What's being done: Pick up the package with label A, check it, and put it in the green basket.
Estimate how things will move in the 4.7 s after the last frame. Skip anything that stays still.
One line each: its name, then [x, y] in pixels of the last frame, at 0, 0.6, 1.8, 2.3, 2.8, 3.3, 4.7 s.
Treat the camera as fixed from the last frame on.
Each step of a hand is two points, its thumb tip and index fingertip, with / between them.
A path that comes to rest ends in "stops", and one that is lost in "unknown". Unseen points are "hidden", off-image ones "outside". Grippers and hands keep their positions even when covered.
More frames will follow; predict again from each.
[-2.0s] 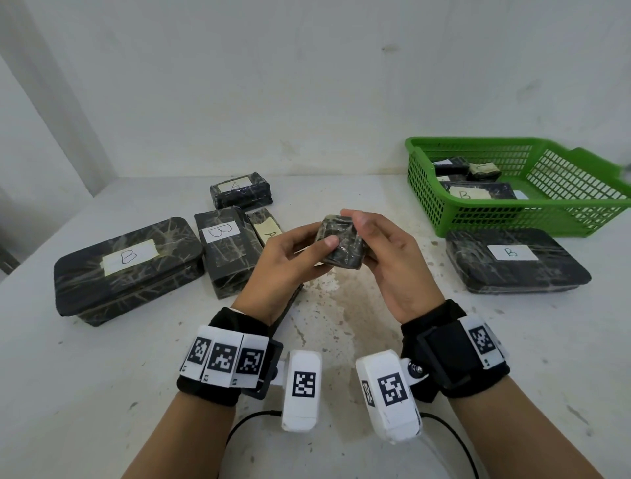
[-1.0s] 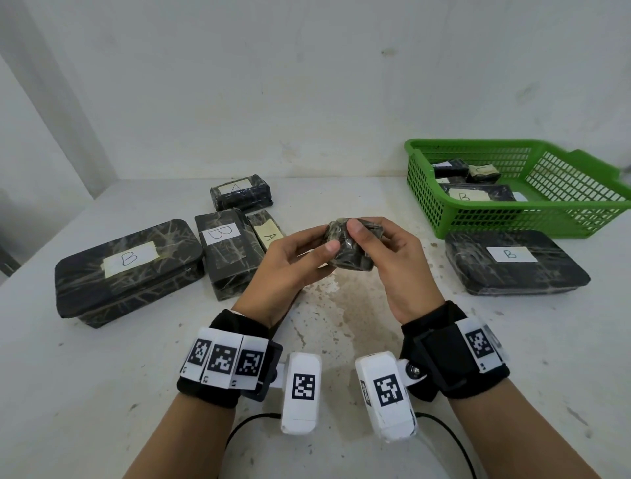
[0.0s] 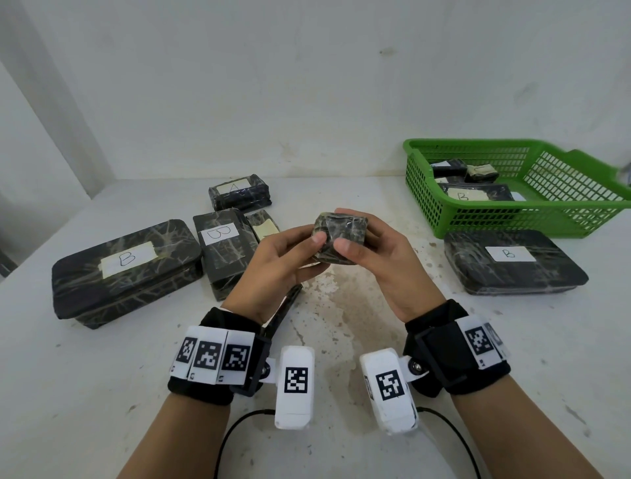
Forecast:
small dark wrapped package with white A label: [339, 237] [330, 242] [340, 246] [339, 252] [335, 248] stops
left hand: [319, 237]/[331, 233] [324, 245]/[316, 219] [329, 239]/[333, 221] [330, 248]/[336, 230] [329, 245]/[330, 228] [319, 237]/[328, 228] [315, 214]/[331, 228]
right hand: [334, 244]/[336, 216] [328, 253]/[346, 195] [357, 225]/[339, 223] [347, 230]/[334, 234] [341, 243]/[330, 226] [344, 243]/[334, 224] [353, 232]/[337, 228]

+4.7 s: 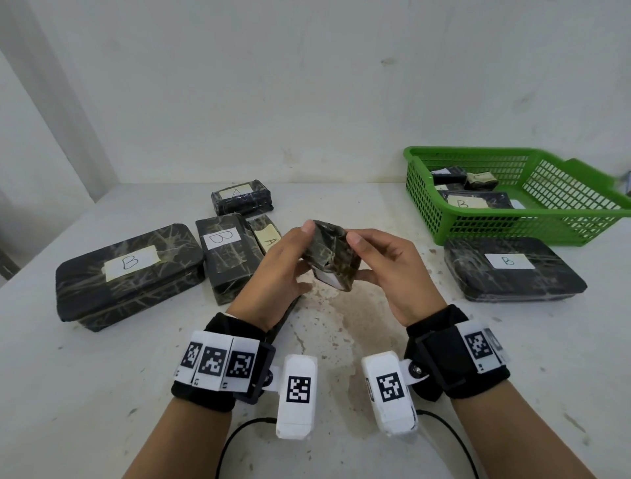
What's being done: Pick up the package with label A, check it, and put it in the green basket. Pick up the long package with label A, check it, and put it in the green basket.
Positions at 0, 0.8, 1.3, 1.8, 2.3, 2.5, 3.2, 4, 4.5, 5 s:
small dark wrapped package with white A label: [332, 255] [352, 226] [488, 201] [536, 134] [514, 167] [514, 173] [512, 179] stops
long dark wrapped package with yellow A label: [266, 235] [266, 235] [266, 235] [266, 235] [266, 235] [266, 235] [266, 235] [266, 235] [274, 243] [289, 242]
left hand: [316, 221]/[332, 234] [316, 207]/[340, 218] [455, 189]/[447, 206] [444, 172]/[421, 166] [436, 180]/[422, 169] [438, 180]/[422, 159] [437, 184]/[427, 160] [274, 211]/[278, 211] [229, 235]/[232, 230] [222, 231]/[224, 224]
right hand: [354, 238]/[338, 235] [373, 219]/[370, 208] [514, 191]/[501, 186] [551, 126]/[549, 132] [518, 159]/[528, 165] [519, 166]/[527, 174] [529, 159]/[537, 171] [357, 197]/[361, 198] [277, 260]/[300, 255] [310, 250]/[310, 241]

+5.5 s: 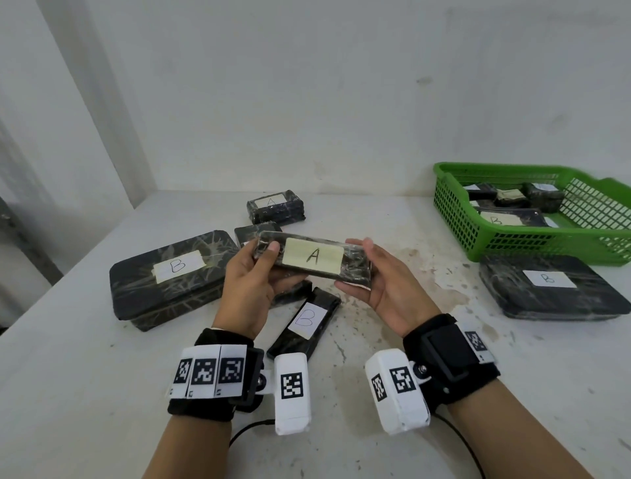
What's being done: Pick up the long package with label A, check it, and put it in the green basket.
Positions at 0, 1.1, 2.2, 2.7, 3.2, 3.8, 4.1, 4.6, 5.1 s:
long dark wrapped package with yellow A label: [314, 257] [324, 269] [321, 268] [312, 264] [317, 257] [319, 253] [320, 254] [322, 258] [320, 260]
left hand: [274, 245]/[285, 239] [296, 243]/[298, 248] [299, 252]/[295, 250] [288, 247]/[288, 246] [291, 255]/[287, 232] [296, 259]/[286, 231] [302, 260]/[288, 237] [309, 265]/[295, 239] [305, 268]/[298, 243]
right hand: [363, 245]/[344, 243] [354, 246]/[354, 259] [341, 255]/[349, 260] [346, 253]/[342, 252] [346, 271]/[347, 243] [354, 261]/[345, 230] [347, 268]/[347, 239] [341, 267]/[351, 244] [367, 230]/[338, 248]

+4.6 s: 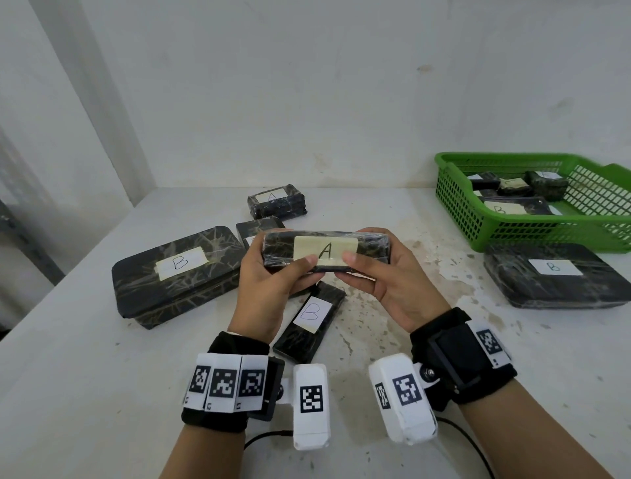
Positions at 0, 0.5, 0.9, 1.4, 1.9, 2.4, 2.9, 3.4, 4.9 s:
left hand: [313, 258]/[298, 233] [309, 262]/[301, 237] [287, 229]/[281, 226] [295, 238]/[292, 227] [278, 234]/[288, 235] [298, 244]/[292, 234] [316, 248]/[284, 236] [317, 251]/[299, 238] [294, 241]/[295, 239]
right hand: [345, 259]/[355, 236] [371, 221]/[342, 241] [371, 228]/[358, 236] [378, 226]/[359, 244] [381, 222]/[354, 239] [370, 227]/[357, 250] [353, 238]/[360, 259] [347, 247]/[369, 259] [372, 220]/[358, 252]

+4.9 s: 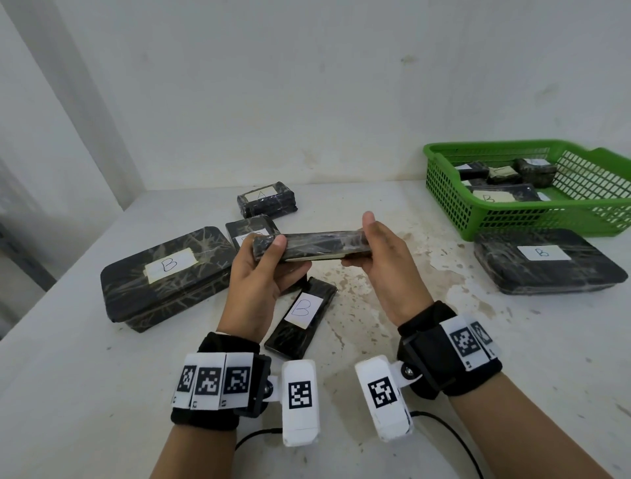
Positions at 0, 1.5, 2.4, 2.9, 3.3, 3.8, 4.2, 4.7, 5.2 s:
long dark wrapped package with yellow A label: [314, 245] [317, 249] [325, 255] [327, 257] [330, 253] [304, 237] [310, 241] stops
left hand: [281, 238]/[282, 236] [284, 231]/[284, 233] [307, 241]/[293, 243] [310, 252]/[296, 243] [311, 254]/[297, 239] [273, 240]/[272, 234] [288, 247]/[279, 230] [297, 250]/[277, 228] [300, 258]/[280, 228]
right hand: [358, 214]/[346, 246] [356, 227]/[348, 233] [338, 236]/[355, 240] [332, 241]/[356, 239] [341, 237]/[360, 233] [352, 230]/[344, 215] [339, 238]/[341, 215] [329, 254]/[345, 229] [327, 253]/[347, 236]

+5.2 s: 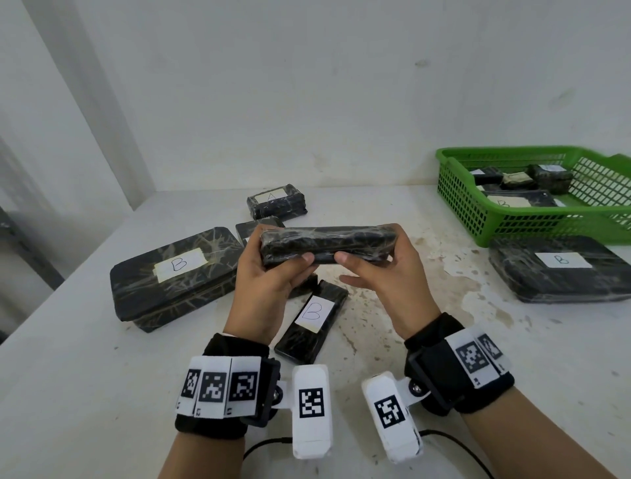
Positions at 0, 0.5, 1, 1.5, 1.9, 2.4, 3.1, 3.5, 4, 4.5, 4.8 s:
long dark wrapped package with yellow A label: [328, 244] [326, 242] [326, 245] [329, 252] [331, 255] [342, 253] [336, 246] [317, 246] [325, 235] [345, 234] [337, 246]
left hand: [313, 259]/[292, 229] [279, 232]/[285, 237] [294, 236]/[292, 231] [308, 240]/[291, 234] [316, 239]/[290, 233] [323, 245]/[304, 238] [301, 234]/[293, 238] [284, 253]/[273, 240] [275, 235]/[280, 223] [312, 232]/[285, 199] [331, 245]/[333, 224]
right hand: [341, 254]/[361, 238] [378, 226]/[375, 240] [382, 220]/[379, 242] [358, 233]/[377, 253] [348, 244]/[380, 257] [346, 244]/[387, 252] [375, 225]/[384, 243] [360, 239]/[366, 242] [389, 215]/[356, 218] [375, 228]/[361, 224] [355, 234]/[339, 232]

